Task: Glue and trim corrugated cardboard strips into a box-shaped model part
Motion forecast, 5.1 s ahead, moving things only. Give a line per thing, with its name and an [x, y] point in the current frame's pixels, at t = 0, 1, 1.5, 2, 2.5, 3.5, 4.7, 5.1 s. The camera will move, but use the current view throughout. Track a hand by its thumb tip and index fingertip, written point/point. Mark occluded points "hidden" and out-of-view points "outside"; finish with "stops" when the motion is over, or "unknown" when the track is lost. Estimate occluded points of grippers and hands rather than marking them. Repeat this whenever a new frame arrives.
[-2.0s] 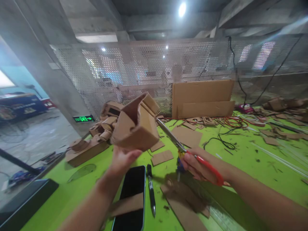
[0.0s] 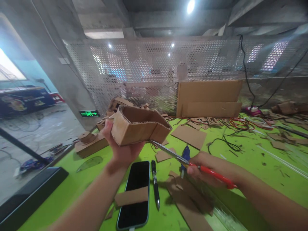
box-shaped cardboard model part: [140, 126] [140, 124] [142, 119] [169, 131] [176, 140] [171, 137] [172, 145] [170, 145]
red and yellow handled scissors: [190, 165] [187, 161] [196, 140] [198, 143] [203, 147] [203, 147] [203, 147] [198, 140]
left hand: [107, 120]/[129, 114] [108, 119]/[129, 109] [118, 119]/[138, 113] [153, 129]/[163, 126] [163, 139]/[165, 129] [173, 144]/[170, 136] [154, 137]/[169, 129] unknown
right hand: [185, 175]/[201, 180] [180, 169]/[194, 168] [197, 145]/[199, 141] [186, 150]/[186, 141] [187, 152]/[186, 152] [187, 153]/[188, 132] [190, 150]/[188, 127] [201, 139]/[202, 135]

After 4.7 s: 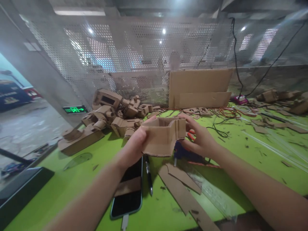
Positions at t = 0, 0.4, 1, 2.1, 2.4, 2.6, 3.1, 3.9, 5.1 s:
box-shaped cardboard model part: [163, 135] [161, 135] [159, 135] [160, 131] [160, 131] [155, 134] [153, 127] [141, 134] [136, 126]
red and yellow handled scissors: [192, 134] [189, 129] [200, 125] [206, 126] stops
flat square cardboard sheet: [178, 124] [178, 124] [178, 124] [188, 103] [174, 112] [167, 120] [172, 122] [153, 127] [158, 123]
right hand: [181, 140]/[178, 117] [192, 128]/[193, 125] [205, 125]/[203, 123] [208, 109]/[204, 105] [196, 114]/[194, 112] [191, 118]/[190, 114] [189, 121]/[185, 118] [171, 123]/[167, 124] [176, 121]/[172, 124]

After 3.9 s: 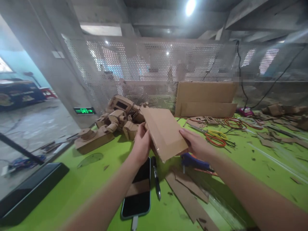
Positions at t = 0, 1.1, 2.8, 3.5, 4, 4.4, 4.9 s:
box-shaped cardboard model part: [151, 139] [148, 131] [170, 127] [168, 129] [164, 129] [162, 127] [168, 128]
flat square cardboard sheet: [164, 133] [170, 130] [197, 121] [194, 122] [190, 116] [177, 112] [184, 113]
left hand: [153, 129]/[152, 123] [156, 127]/[154, 124] [169, 146]/[173, 132] [168, 137]/[162, 122] [165, 136]/[160, 121] [167, 137]/[155, 121] [176, 144]/[163, 124]
right hand: [179, 130]/[175, 130] [185, 129]/[179, 131] [184, 137]/[177, 127] [181, 142]/[177, 138] [182, 139]/[178, 132] [184, 137]/[187, 120] [178, 143]/[179, 131]

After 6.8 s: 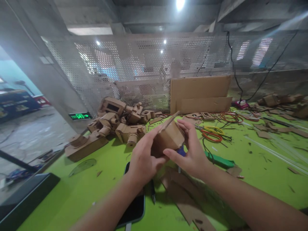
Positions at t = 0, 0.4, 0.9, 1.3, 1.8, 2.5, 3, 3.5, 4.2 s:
box-shaped cardboard model part: [168, 139] [157, 130] [160, 131] [160, 132] [166, 138] [167, 136] [168, 137] [169, 137] [173, 135]
flat square cardboard sheet: [168, 123] [163, 113] [165, 113] [166, 113] [176, 119] [170, 118] [168, 117] [164, 120] [162, 125]
left hand: [166, 151]/[161, 128] [165, 140]/[148, 123] [168, 143]/[150, 125] [166, 142]/[149, 125] [166, 147]/[149, 127] [170, 149]/[151, 125] [173, 152]/[153, 126] [171, 155]/[155, 128] [155, 140]/[159, 127]
right hand: [165, 150]/[178, 122] [170, 140]/[174, 123] [165, 151]/[168, 130] [164, 153]/[169, 130] [180, 128]/[180, 120] [184, 136]/[178, 121] [181, 137]/[176, 119] [165, 156]/[177, 120] [168, 150]/[179, 120]

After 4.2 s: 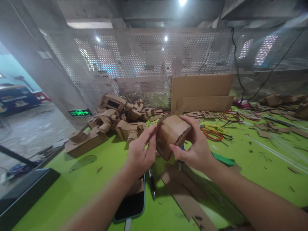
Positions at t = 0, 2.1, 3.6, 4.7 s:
box-shaped cardboard model part: [174, 132] [140, 120] [125, 116] hidden
red and yellow handled scissors: [208, 131] [202, 127] [193, 119] [189, 125]
flat square cardboard sheet: [164, 122] [161, 122] [146, 113] hidden
left hand: [156, 137]/[160, 125] [133, 120]/[135, 119] [120, 115]/[124, 114] unknown
right hand: [169, 148]/[180, 118] [194, 126]/[194, 123] [190, 121]/[188, 116] [179, 128]/[181, 123]

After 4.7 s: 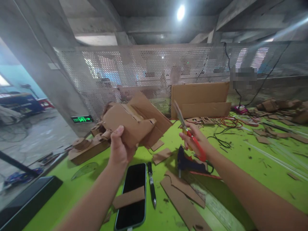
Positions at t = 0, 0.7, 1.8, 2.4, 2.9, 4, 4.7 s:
box-shaped cardboard model part: hidden [162, 138] [165, 140] [165, 142] [165, 142] [166, 140] [144, 130]
red and yellow handled scissors: [188, 132] [201, 126] [193, 138] [194, 139] [194, 141] [196, 141] [191, 136]
flat square cardboard sheet: hidden [165, 119] [168, 122] [170, 123] [170, 124] [170, 122] [165, 133]
right hand: [178, 135]/[181, 130] [187, 127]/[193, 121] [172, 148]/[181, 138] [174, 147]/[180, 138] [174, 149]/[180, 139] [174, 149]/[180, 138] [177, 138]/[179, 134]

